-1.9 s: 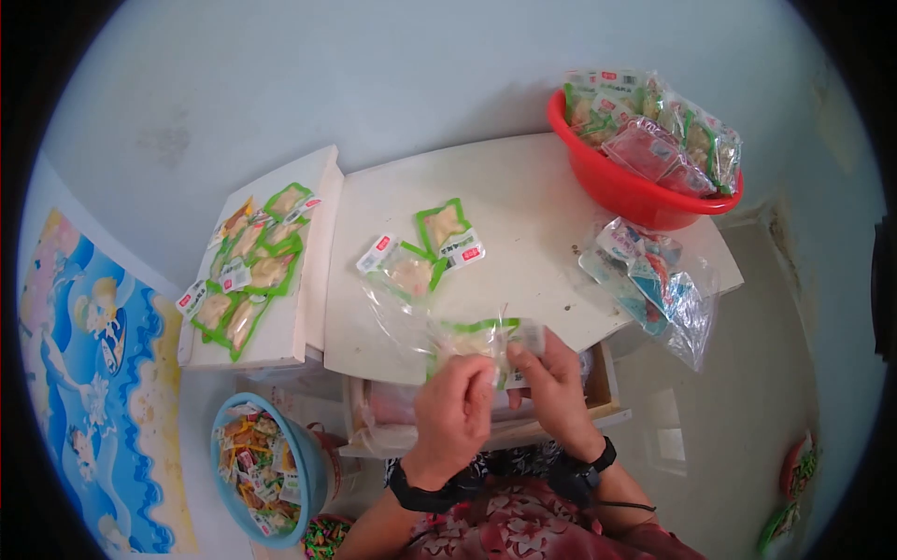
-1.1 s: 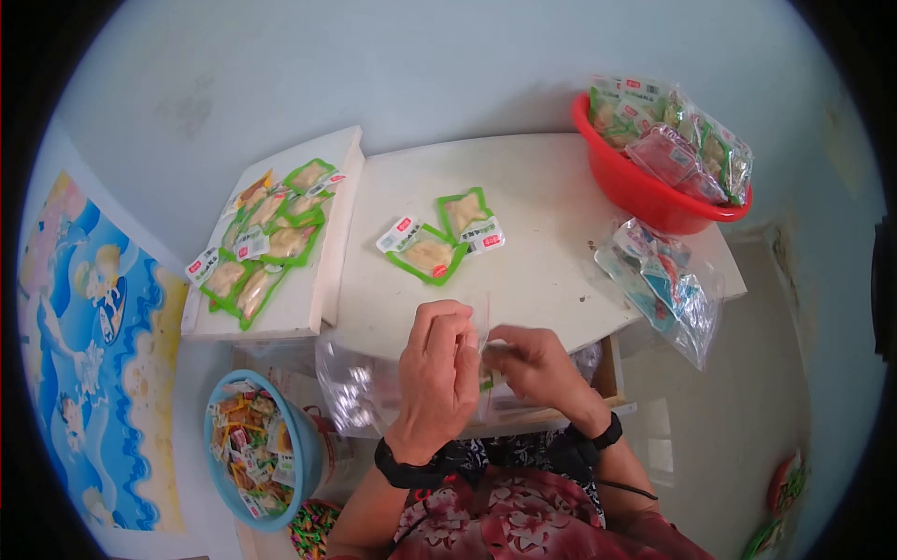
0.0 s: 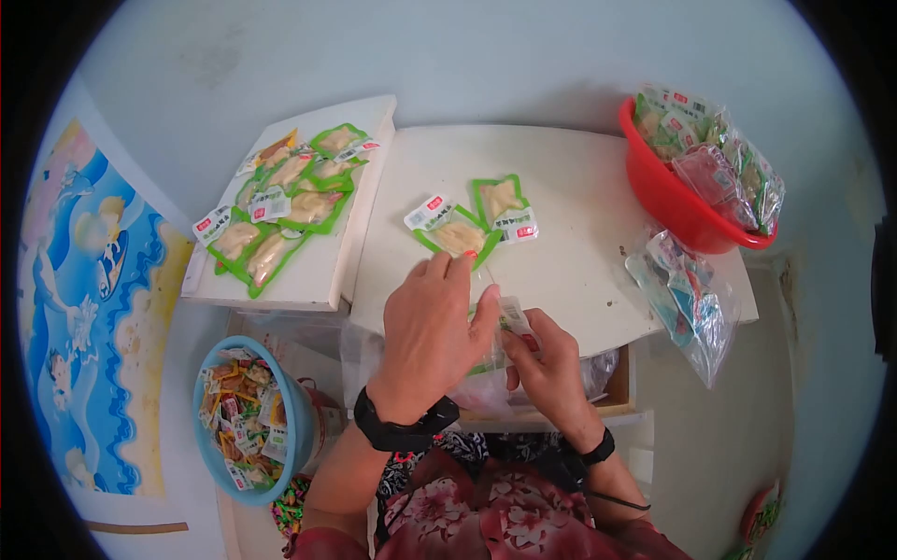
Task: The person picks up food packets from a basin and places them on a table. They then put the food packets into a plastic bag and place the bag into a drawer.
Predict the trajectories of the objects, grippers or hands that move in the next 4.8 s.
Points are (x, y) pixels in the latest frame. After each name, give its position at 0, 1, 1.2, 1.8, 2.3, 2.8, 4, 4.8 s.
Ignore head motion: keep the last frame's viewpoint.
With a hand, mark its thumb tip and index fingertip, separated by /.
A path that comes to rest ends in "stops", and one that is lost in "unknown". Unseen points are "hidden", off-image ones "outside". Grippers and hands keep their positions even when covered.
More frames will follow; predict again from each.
clear zip plastic bag: (367, 357) (455, 283) (457, 283) (484, 309) (481, 309) stops
green-edged food packet: (502, 333) (468, 297) (471, 297) (473, 308) (470, 318) (454, 326) (443, 323) (439, 319)
left hand: (492, 291)/(472, 266) (511, 354)/(508, 323) (517, 352)/(523, 338) (546, 388)/(551, 379) (439, 269)/(418, 239) (440, 258)/(429, 234) (476, 370)/(485, 358) (479, 355)/(476, 323)
right hand: (502, 338)/(504, 334) (516, 315)/(504, 304) (519, 312)/(507, 304) (522, 326)/(519, 316) (512, 315)/(527, 314) (483, 317)/(499, 316) (501, 329)/(516, 304) (516, 316)/(518, 310)

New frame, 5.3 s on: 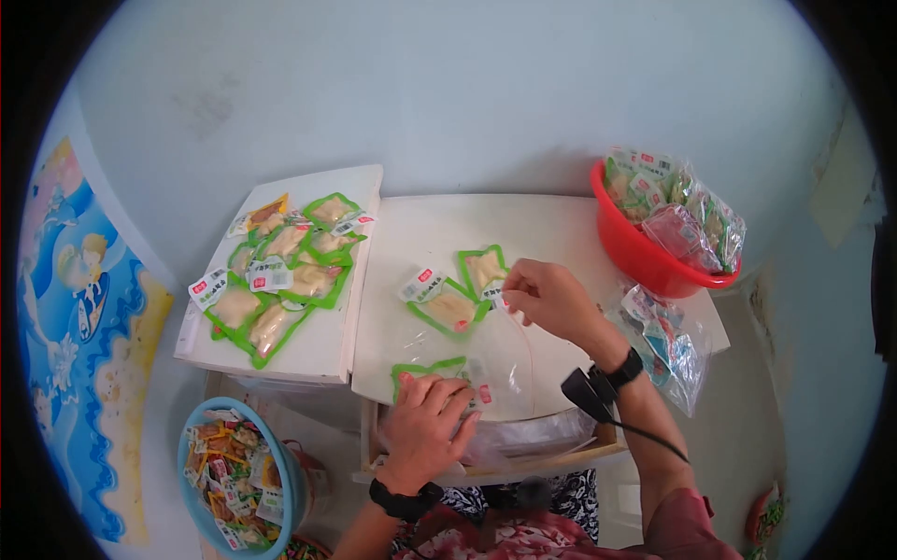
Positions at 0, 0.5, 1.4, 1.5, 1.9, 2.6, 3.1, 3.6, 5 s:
clear zip plastic bag: (469, 367) (459, 369) (494, 361) (494, 361) (494, 361) (481, 369) (474, 363) (472, 360) (464, 356)
green-edged food packet: (437, 381) (433, 381) (492, 383) (492, 383) (492, 383) (469, 395) (456, 389) (456, 387) (456, 373)
green-edged food packet: (444, 302) (445, 304) (540, 420) (552, 432) (587, 378) (487, 352) (472, 346) (450, 336) (435, 334)
green-edged food packet: (485, 272) (485, 272) (485, 272) (485, 272) (485, 272) (485, 272) (485, 272) (485, 272) (537, 273)
left hand: (473, 417)/(470, 396) (473, 415)/(470, 398) (529, 430)/(510, 378) (538, 435)/(521, 385) (530, 391)/(512, 352) (540, 399)/(560, 375) (429, 385)/(402, 335) (421, 384)/(402, 320) (466, 391)/(466, 345)
right hand: (508, 298)/(511, 292) (442, 284)/(442, 255) (596, 416)/(590, 409) (601, 423)/(593, 413) (624, 377)/(616, 374) (524, 350)/(515, 348) (511, 353)/(507, 328) (490, 342)/(487, 336) (566, 279)/(578, 278)

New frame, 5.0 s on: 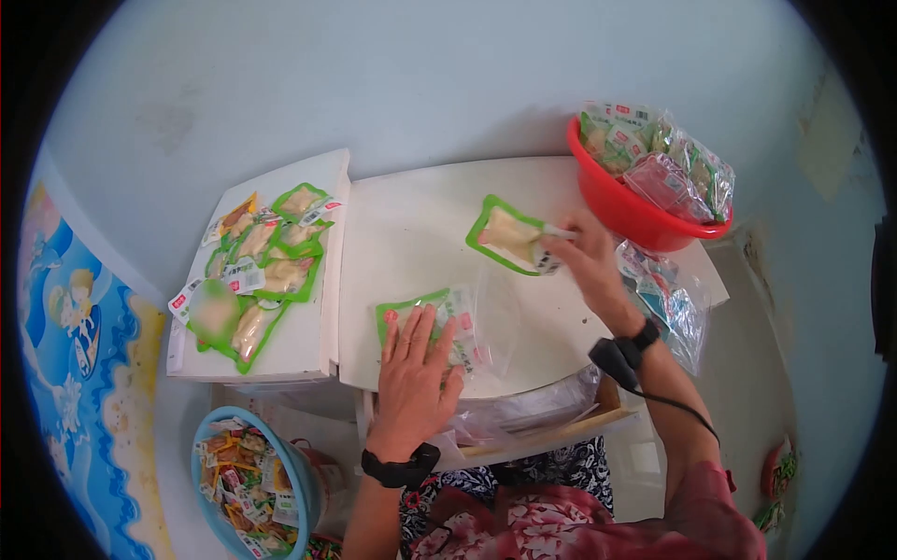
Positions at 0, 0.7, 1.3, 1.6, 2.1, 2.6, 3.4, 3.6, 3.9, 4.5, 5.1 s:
clear zip plastic bag: (451, 333) (445, 332) (461, 348) (464, 346) (460, 345) (465, 350) (455, 349) (455, 349) (455, 349) (455, 349) (471, 344)
green-edged food packet: (437, 353) (451, 370) (440, 375) hidden hidden hidden hidden hidden hidden hidden hidden
green-edged food packet: (418, 314) (423, 318) (434, 321) (440, 322) (436, 322) (442, 323) (442, 323) (442, 323) (442, 323) (439, 323) hidden
green-edged food packet: (516, 238) (551, 322) (484, 347) (446, 361) (422, 371) (439, 370) stops
green-edged food packet: (206, 308) (206, 308) (206, 308) (206, 308) (206, 308) (206, 308) (405, 426) (548, 472) (591, 414) (528, 351) (454, 318)
left hand: (454, 370)/(449, 321) (531, 347)/(506, 330) (530, 363)/(535, 353) (529, 370)/(535, 358) (498, 377)/(495, 361) (197, 339)/(161, 328) (358, 422)/(356, 393) (545, 471)/(576, 421) (531, 384)/(529, 335) (520, 372)/(541, 335) (513, 399)/(539, 353)
right hand: (546, 241)/(560, 238) (588, 315)/(597, 310) (526, 338)/(525, 331) (491, 352)/(481, 340) (500, 345)/(485, 332) (583, 343)/(571, 347) (584, 414)/(588, 344) (581, 478)/(561, 432) (624, 401)/(610, 396) (565, 339)/(550, 349) (489, 333)/(489, 318)

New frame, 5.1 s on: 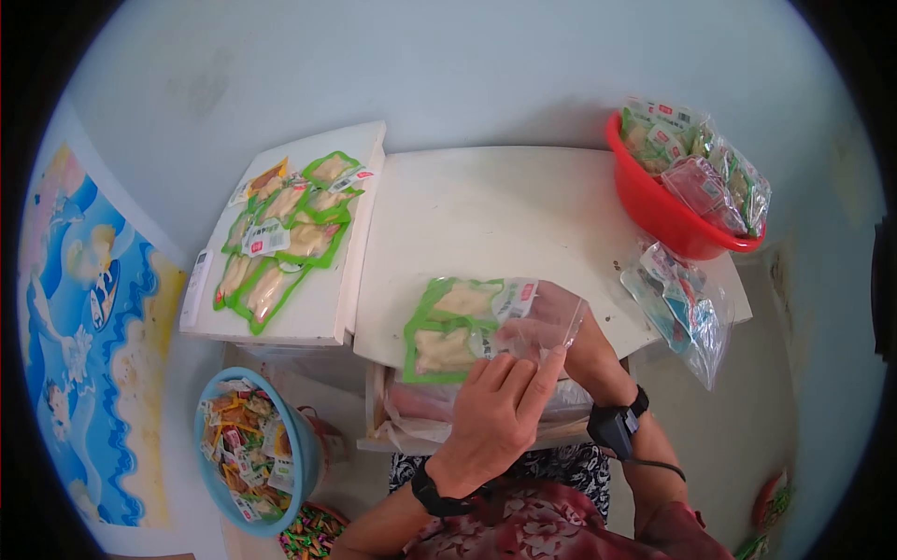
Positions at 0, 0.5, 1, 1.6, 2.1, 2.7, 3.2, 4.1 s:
clear zip plastic bag: (491, 329) (492, 325) (510, 329) (501, 326) (500, 332) (553, 329) (563, 324) (547, 324)
green-edged food packet: (448, 350) (458, 345) (467, 351) (467, 351) (467, 351) (467, 351) (470, 345) (461, 348)
green-edged food packet: (278, 211) (278, 211) (278, 211) (278, 211) (244, 216) (558, 453) (650, 363) (537, 312)
left hand: (527, 389)/(560, 344) (531, 391)/(547, 353) (438, 350)/(428, 309) (286, 240)/(262, 204) (198, 237)/(210, 214) (552, 460)/(586, 475) (539, 381)/(537, 354) (559, 367)/(569, 350)
right hand: (511, 319)/(512, 303) (536, 324)/(541, 317) (593, 328)/(586, 323) (600, 342)/(593, 341) (605, 341)/(597, 339) (577, 480)/(540, 436) (674, 366)/(675, 341) (563, 330)/(554, 305)

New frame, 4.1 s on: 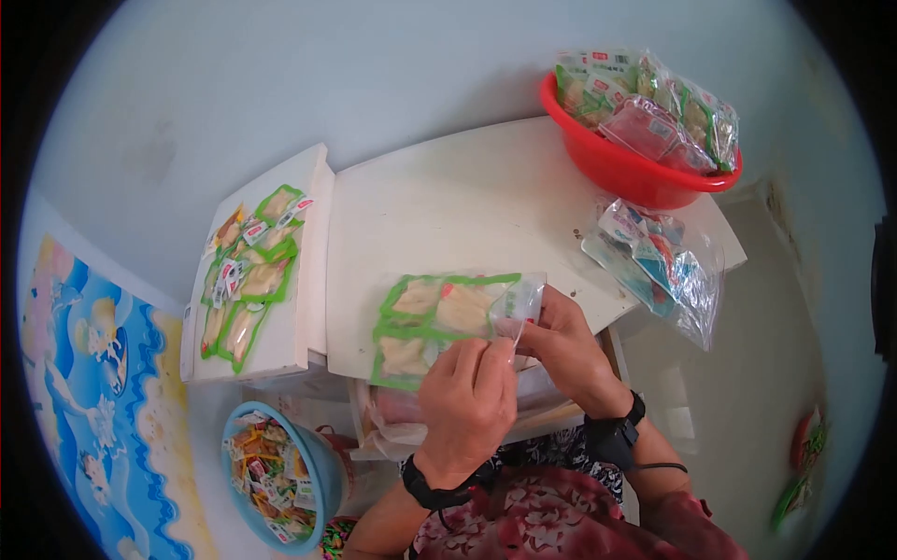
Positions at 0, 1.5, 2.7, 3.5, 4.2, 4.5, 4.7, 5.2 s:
green-edged food packet: (479, 305) (419, 309) stops
green-edged food packet: (241, 333) (241, 333) (241, 333) (225, 349) (538, 443) (590, 376) (597, 349) (500, 346)
left hand: (503, 361)/(506, 344) (429, 358)/(354, 293) (244, 359)/(232, 350) (206, 384)/(204, 376) (480, 455)/(494, 455) (527, 420)/(513, 395) (514, 381)/(498, 355) (516, 373)/(518, 363)
right hand: (503, 321)/(495, 295) (450, 319)/(470, 312) (545, 317)/(543, 317) (559, 320)/(554, 319) (587, 413)/(553, 388) (623, 371)/(625, 340) (622, 347)/(625, 327) (524, 339)/(522, 322)

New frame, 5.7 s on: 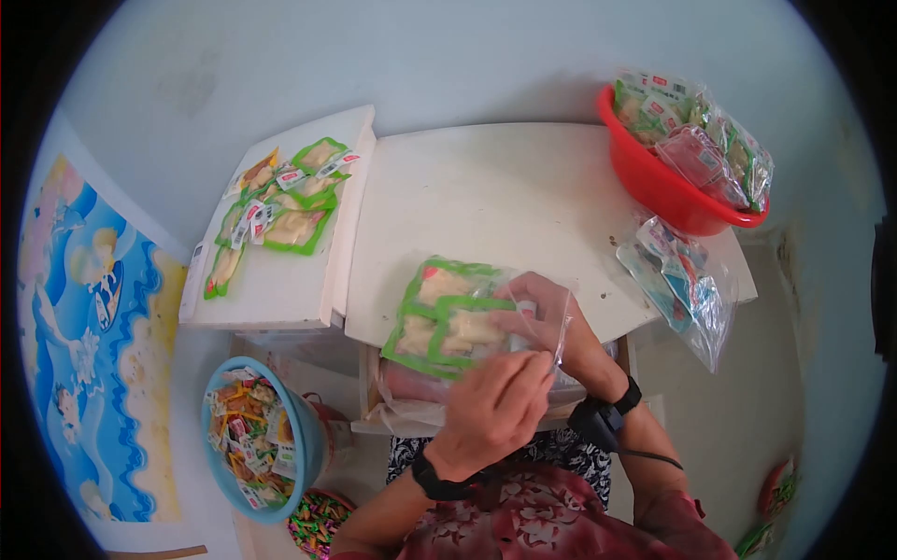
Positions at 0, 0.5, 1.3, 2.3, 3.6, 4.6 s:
clear zip plastic bag: (479, 319) (481, 330) (500, 333) (513, 287) (504, 241) (513, 253)
green-edged food packet: (451, 286) (460, 284) (471, 292) hidden hidden hidden
green-edged food packet: (479, 330) (473, 340) (466, 344) (527, 332) (542, 275) (548, 297)
left hand: (539, 378)/(549, 354) (400, 334)/(381, 299) (436, 350)/(414, 308) (461, 246)/(461, 244) (470, 237)/(470, 228) (502, 276)/(497, 255)
right hand: (495, 318)/(504, 295) (501, 339)/(508, 322) (578, 334)/(571, 330) (612, 267)/(614, 253) (547, 218)/(537, 211) (554, 280)/(547, 238)

